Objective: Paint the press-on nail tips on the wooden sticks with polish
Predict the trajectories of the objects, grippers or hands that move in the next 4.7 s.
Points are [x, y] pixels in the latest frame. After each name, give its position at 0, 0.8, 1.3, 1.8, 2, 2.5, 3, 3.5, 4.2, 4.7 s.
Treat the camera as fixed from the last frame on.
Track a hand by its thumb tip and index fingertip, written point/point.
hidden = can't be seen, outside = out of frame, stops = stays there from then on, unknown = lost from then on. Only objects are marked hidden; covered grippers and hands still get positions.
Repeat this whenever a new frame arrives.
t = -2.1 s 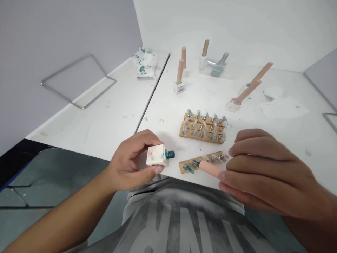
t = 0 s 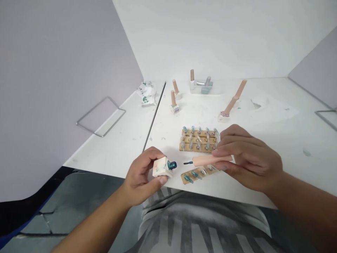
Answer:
white square bottle of teal nail polish: [163, 167] [169, 168] [168, 169] [161, 166] [156, 164] [158, 161] [157, 162] [157, 162] [158, 162] [168, 162]
long peach polish cap with brush: [210, 160] [204, 162] [194, 168] [199, 162] [212, 163] [225, 162] [222, 167] [219, 171] [222, 170] [222, 154]
left hand: [165, 177]/[166, 161] [171, 179]/[173, 162] [172, 179]/[175, 164] [163, 175]/[165, 163] [159, 169]/[159, 159] [160, 166]/[161, 154] [158, 170]/[161, 155] [159, 171]/[162, 155] [159, 172]/[162, 154] [171, 170]/[174, 154]
right hand: [214, 161]/[216, 158] [209, 164]/[208, 159] [197, 172]/[198, 166] [204, 161]/[203, 159] [217, 163]/[215, 160] [228, 165]/[227, 162] [227, 171]/[225, 171] [225, 175]/[222, 175] [227, 173]/[225, 175] [228, 155]/[225, 151]

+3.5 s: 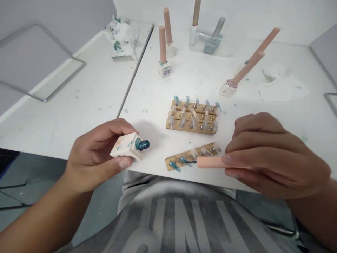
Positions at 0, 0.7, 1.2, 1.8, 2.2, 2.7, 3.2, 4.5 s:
white square bottle of teal nail polish: [128, 146] [129, 146] [143, 148] [165, 138] [167, 140] [172, 149] [153, 140] [154, 139]
long peach polish cap with brush: [220, 162] [225, 161] [232, 140] [232, 136] [227, 139] [218, 149] [229, 154] [232, 167]
left hand: [131, 159]/[137, 135] [131, 160]/[138, 134] [148, 160]/[155, 136] [168, 152]/[170, 133] [170, 155]/[172, 138] [175, 164]/[184, 139] [153, 150]/[161, 133] [156, 148]/[162, 131]
right hand: [227, 167]/[225, 169] [232, 165]/[231, 170] [237, 140]/[244, 137] [239, 137]/[245, 131] [233, 139]/[238, 134] [224, 154]/[227, 149] [240, 158]/[235, 157] [244, 173]/[231, 176]

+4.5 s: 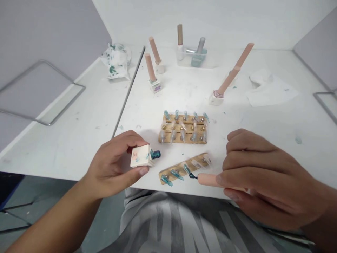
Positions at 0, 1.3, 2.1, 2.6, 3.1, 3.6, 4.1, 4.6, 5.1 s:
white square bottle of teal nail polish: [144, 156] [143, 157] [144, 157] [144, 157] [143, 158] [143, 158] [139, 166] [140, 169] [146, 169]
long peach polish cap with brush: [217, 181] [214, 181] [214, 172] [210, 171] [208, 171] [210, 173] [218, 167] [205, 166] [199, 170]
left hand: [147, 164]/[151, 148] [146, 166]/[150, 146] [147, 166]/[152, 147] [146, 166]/[152, 148] [146, 167]/[153, 147] [146, 167]/[151, 149] [142, 176]/[149, 152] [145, 182]/[148, 155] [151, 183]/[153, 157]
right hand: [229, 186]/[215, 190] [226, 185]/[216, 187] [224, 174]/[216, 175] [221, 175]/[214, 177] [220, 175]/[214, 179] [222, 177]/[215, 183] [229, 168]/[224, 172] [216, 166]/[213, 163] [213, 171]/[207, 168]

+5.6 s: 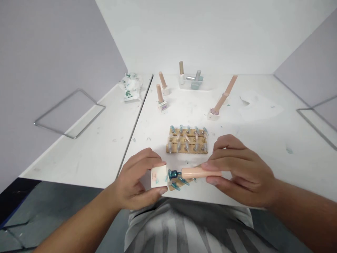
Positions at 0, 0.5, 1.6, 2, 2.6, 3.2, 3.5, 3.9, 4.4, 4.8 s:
white square bottle of teal nail polish: [162, 176] [155, 164] [153, 163] [155, 163] stops
long peach polish cap with brush: [200, 172] [208, 173] [207, 175] [206, 177] [211, 177] [207, 183] [197, 171] [199, 176] [196, 169] [197, 166]
left hand: [165, 186]/[169, 165] [158, 172]/[161, 155] [159, 172]/[162, 153] [160, 172]/[161, 154] [159, 169]/[156, 159] [160, 168]/[157, 159] [159, 167]/[156, 160] [159, 167]/[157, 157] [159, 168]/[157, 156] [159, 170]/[158, 159]
right hand: [208, 175]/[205, 171] [217, 175]/[212, 176] [216, 178]/[208, 179] [216, 179]/[208, 182] [218, 175]/[213, 181] [212, 182]/[212, 190] [201, 171]/[204, 178] [202, 176]/[207, 182] [199, 170]/[203, 175] [201, 165]/[202, 172]

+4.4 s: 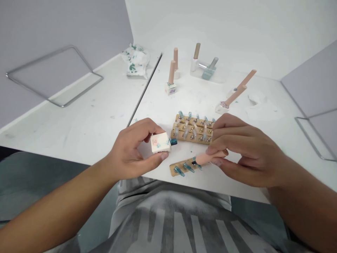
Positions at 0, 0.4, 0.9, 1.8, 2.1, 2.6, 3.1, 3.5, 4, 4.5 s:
long peach polish cap with brush: [210, 156] [212, 153] [217, 163] [216, 157] [220, 155] [225, 163] [222, 169] [215, 167] [212, 169] [210, 167]
right hand: [214, 157]/[217, 162] [216, 152]/[218, 159] [224, 161]/[224, 171] [221, 156]/[223, 163] [228, 153]/[228, 163] [233, 162]/[233, 171] [229, 166]/[225, 177] [223, 168]/[223, 180] [221, 171]/[218, 178] [219, 167]/[214, 173]

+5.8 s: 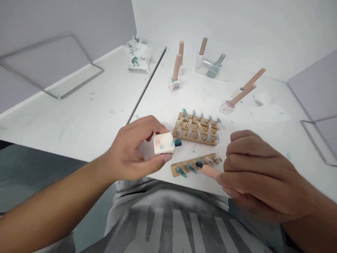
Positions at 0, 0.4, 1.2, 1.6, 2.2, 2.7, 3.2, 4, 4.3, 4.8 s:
long peach polish cap with brush: [216, 176] [213, 172] [213, 170] [215, 171] [214, 174] [214, 174] [215, 176] [227, 175] [221, 173] [226, 168]
right hand: [228, 182]/[227, 189] [226, 177]/[220, 182] [224, 174]/[220, 180] [227, 178]/[221, 180] [224, 180]/[219, 183] [227, 181]/[220, 184] [228, 180]/[219, 183] [241, 175]/[234, 184] [232, 175]/[227, 182] [238, 171]/[230, 178]

